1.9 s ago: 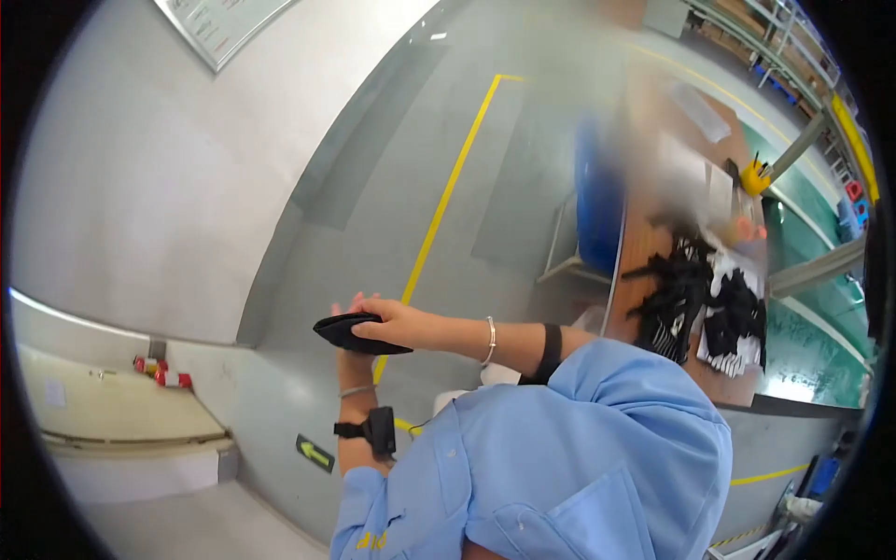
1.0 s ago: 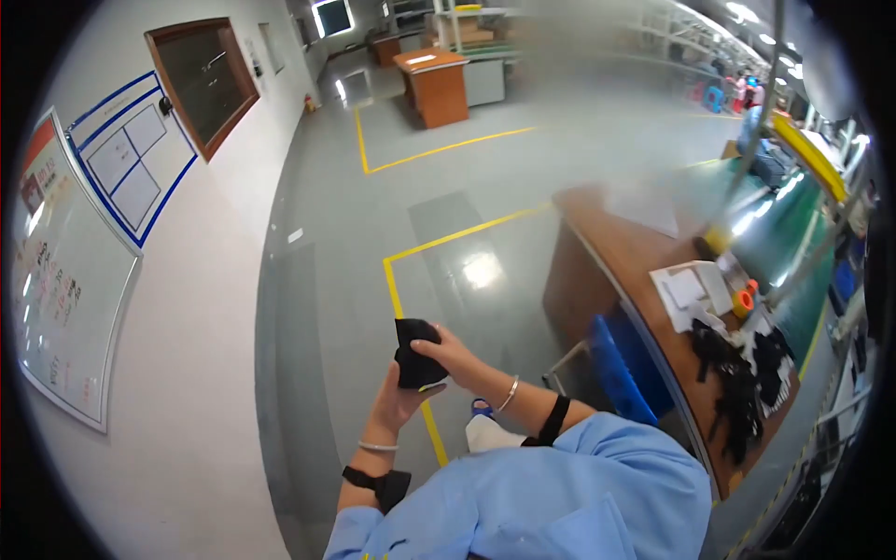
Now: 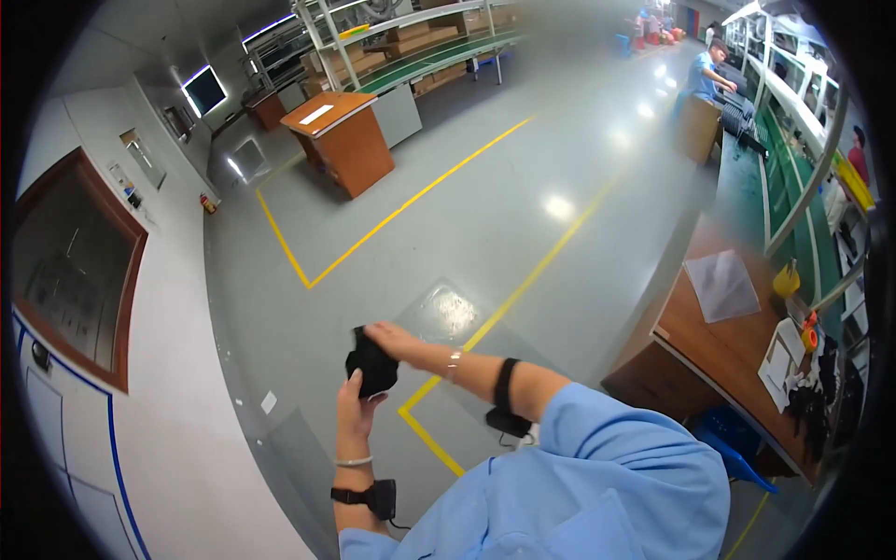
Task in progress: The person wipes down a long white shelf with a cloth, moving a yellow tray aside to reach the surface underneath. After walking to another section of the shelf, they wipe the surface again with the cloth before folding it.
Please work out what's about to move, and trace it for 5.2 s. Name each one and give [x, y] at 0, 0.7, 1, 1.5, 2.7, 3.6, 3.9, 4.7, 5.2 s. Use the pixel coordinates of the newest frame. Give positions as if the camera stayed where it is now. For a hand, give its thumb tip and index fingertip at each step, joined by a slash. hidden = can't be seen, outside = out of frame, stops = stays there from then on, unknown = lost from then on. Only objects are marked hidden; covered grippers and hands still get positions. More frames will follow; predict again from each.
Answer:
black cloth: [371, 364] [409, 179] [420, 125] [438, 90] [492, 57] [470, 16] outside [456, 7] [430, 12]
left hand: [360, 371]/[366, 365] [403, 177]/[408, 179] [414, 120]/[418, 124] [431, 89]/[431, 92] [428, 46]/[428, 48] [423, 19]/[422, 17] stops
right hand: [365, 329]/[363, 335] [412, 158]/[408, 168] [425, 118]/[419, 126] [443, 83]/[438, 88] [493, 54]/[494, 57] [471, 13]/[471, 14] outside [457, 8]/[455, 8] [433, 11]/[430, 12]

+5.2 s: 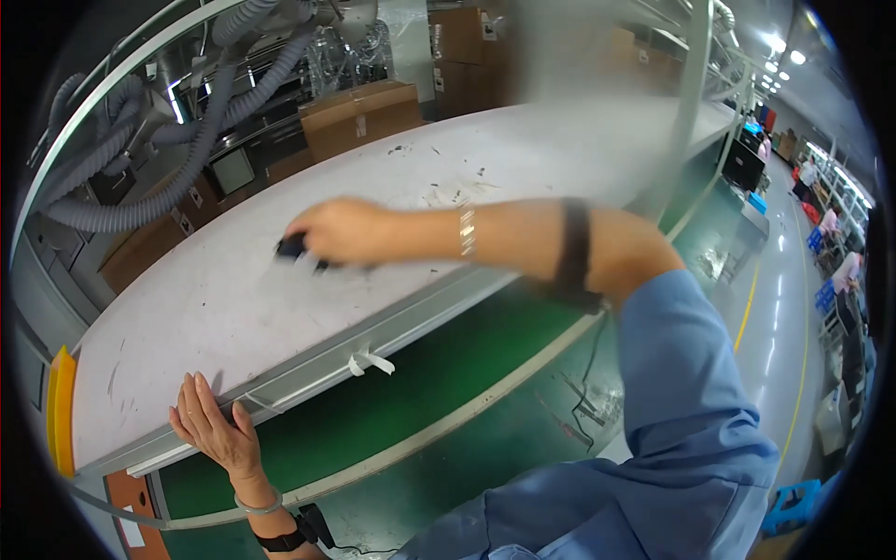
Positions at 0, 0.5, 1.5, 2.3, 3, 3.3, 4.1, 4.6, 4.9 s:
black cloth: [294, 248] hidden hidden [320, 173] [138, 369] [89, 439] [160, 354] [206, 223] [135, 304]
left hand: [230, 401]/[194, 377] [232, 416]/[189, 389] [218, 547]/[189, 542] outside [201, 557]/[199, 543] [178, 549]/[175, 533] [145, 524]/[145, 512] [96, 483]/[83, 468] [104, 473]/[87, 459]
right hand: [319, 237]/[303, 229] [522, 124]/[536, 122] [443, 124]/[443, 119] [342, 192]/[320, 178] [149, 380]/[146, 371] [92, 434]/[91, 431] [175, 371]/[160, 352] [205, 233]/[209, 210] [336, 212]/[353, 203]

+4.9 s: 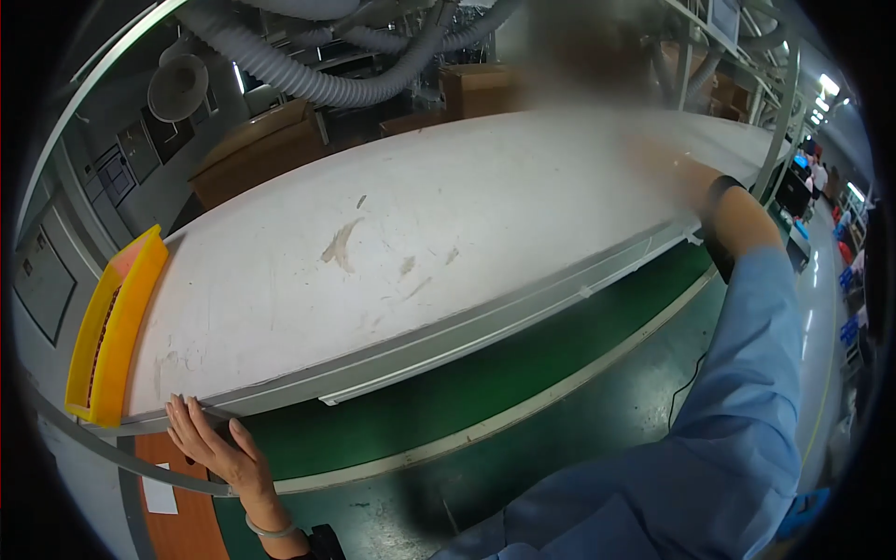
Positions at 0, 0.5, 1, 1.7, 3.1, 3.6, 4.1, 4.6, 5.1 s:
black cloth: [415, 160] [203, 289] [598, 135] [236, 196] [194, 315] [300, 246] [498, 203] [489, 199] [544, 178]
yellow plastic tray: [118, 326] [118, 326] [118, 326] [118, 326] [118, 326] [118, 326] [112, 334] [107, 320] [292, 194]
left hand: [225, 419]/[189, 395] [227, 413]/[192, 391] [235, 420]/[193, 400] [263, 410]/[219, 385] outside/[216, 555] unknown
right hand: [615, 151]/[619, 149] [216, 284]/[203, 283] [592, 137]/[594, 134] [234, 200]/[237, 184] [206, 327]/[198, 313] [316, 264]/[302, 245] [537, 214]/[513, 194] [527, 207]/[503, 191] [568, 188]/[540, 161]

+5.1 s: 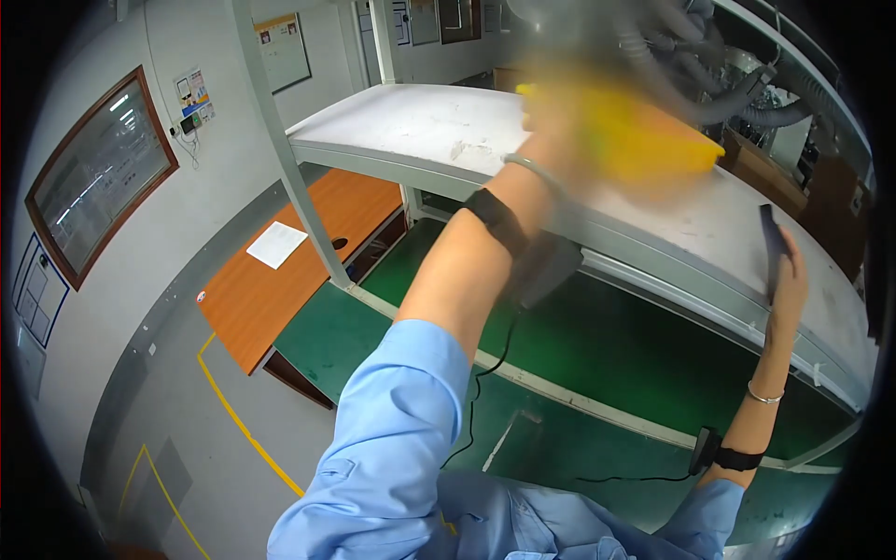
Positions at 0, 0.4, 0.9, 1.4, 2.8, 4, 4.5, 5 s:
black cloth: [773, 245] [789, 254] [565, 139] [401, 110] [319, 131] [307, 122] [345, 140] [383, 143]
yellow plastic tray: [623, 136] [643, 161] [652, 143] stops
left hand: [567, 86]/[543, 100] [591, 105]/[581, 110] [249, 76]/[230, 65] [270, 88]/[253, 79] [272, 91]/[256, 75] [268, 84]/[253, 71] [268, 86]/[253, 77] [269, 84]/[260, 75]
right hand: [781, 261]/[776, 233] [808, 254]/[805, 228] [504, 86]/[503, 70] [401, 118]/[404, 117] [310, 122]/[305, 124] [304, 127]/[299, 125] [345, 150]/[339, 134] [386, 154]/[376, 138]

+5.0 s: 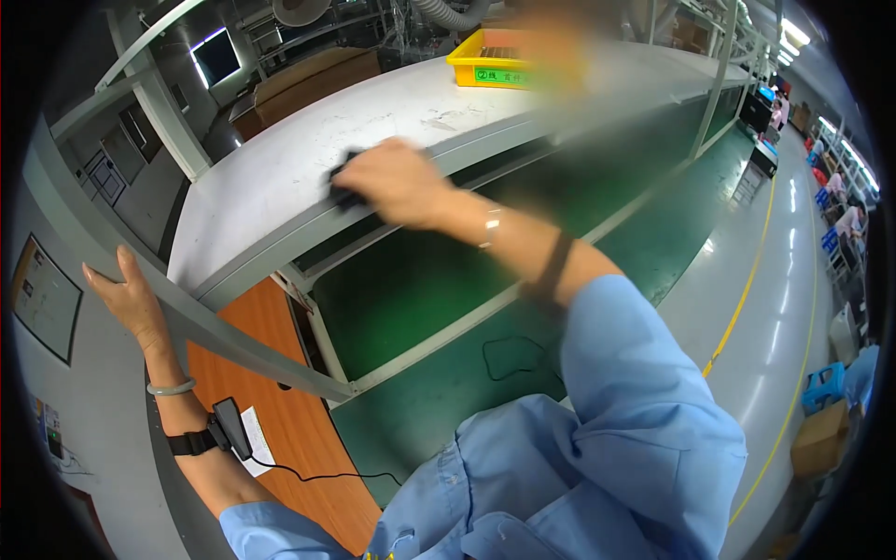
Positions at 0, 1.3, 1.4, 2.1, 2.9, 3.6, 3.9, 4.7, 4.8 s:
black cloth: [346, 185] [285, 181] [274, 201] [396, 82] [351, 123] [405, 85] [370, 105] [262, 201] [229, 283]
right hand: [368, 189]/[346, 180] [319, 166]/[298, 169] [304, 188]/[281, 191] [427, 84]/[426, 85] [337, 93]/[335, 95] [408, 83]/[405, 77] [394, 114]/[374, 111] [299, 200]/[271, 198] [265, 252]/[233, 256]

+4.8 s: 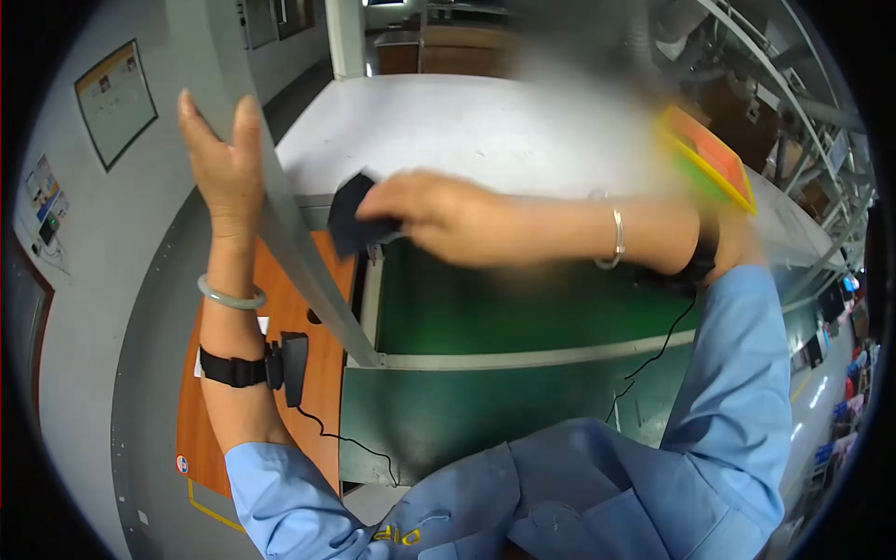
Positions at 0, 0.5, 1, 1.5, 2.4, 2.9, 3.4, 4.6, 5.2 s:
black cloth: [358, 216] [461, 98] [378, 261] [633, 351] [667, 377] [697, 318] [730, 145] [764, 174] [772, 192]
yellow plastic tray: [704, 160] [704, 160] [704, 160] [704, 160] [687, 174] [623, 112] [590, 95] [701, 135] [701, 135]
left hand: [247, 100]/[188, 93] [260, 124]/[205, 104] [246, 120]/[196, 105] [665, 161]/[700, 153] [675, 186]/[680, 173] [607, 129]/[610, 115] [550, 102]/[560, 90] [736, 202]/[741, 183] [770, 191]/[772, 176]
right hand: [419, 207]/[377, 189] [448, 105]/[434, 92] [430, 265]/[389, 260] [646, 364]/[639, 347] [675, 378]/[668, 367] [706, 319]/[698, 307] [723, 162]/[719, 144] [763, 183]/[761, 173] [775, 201]/[772, 194]

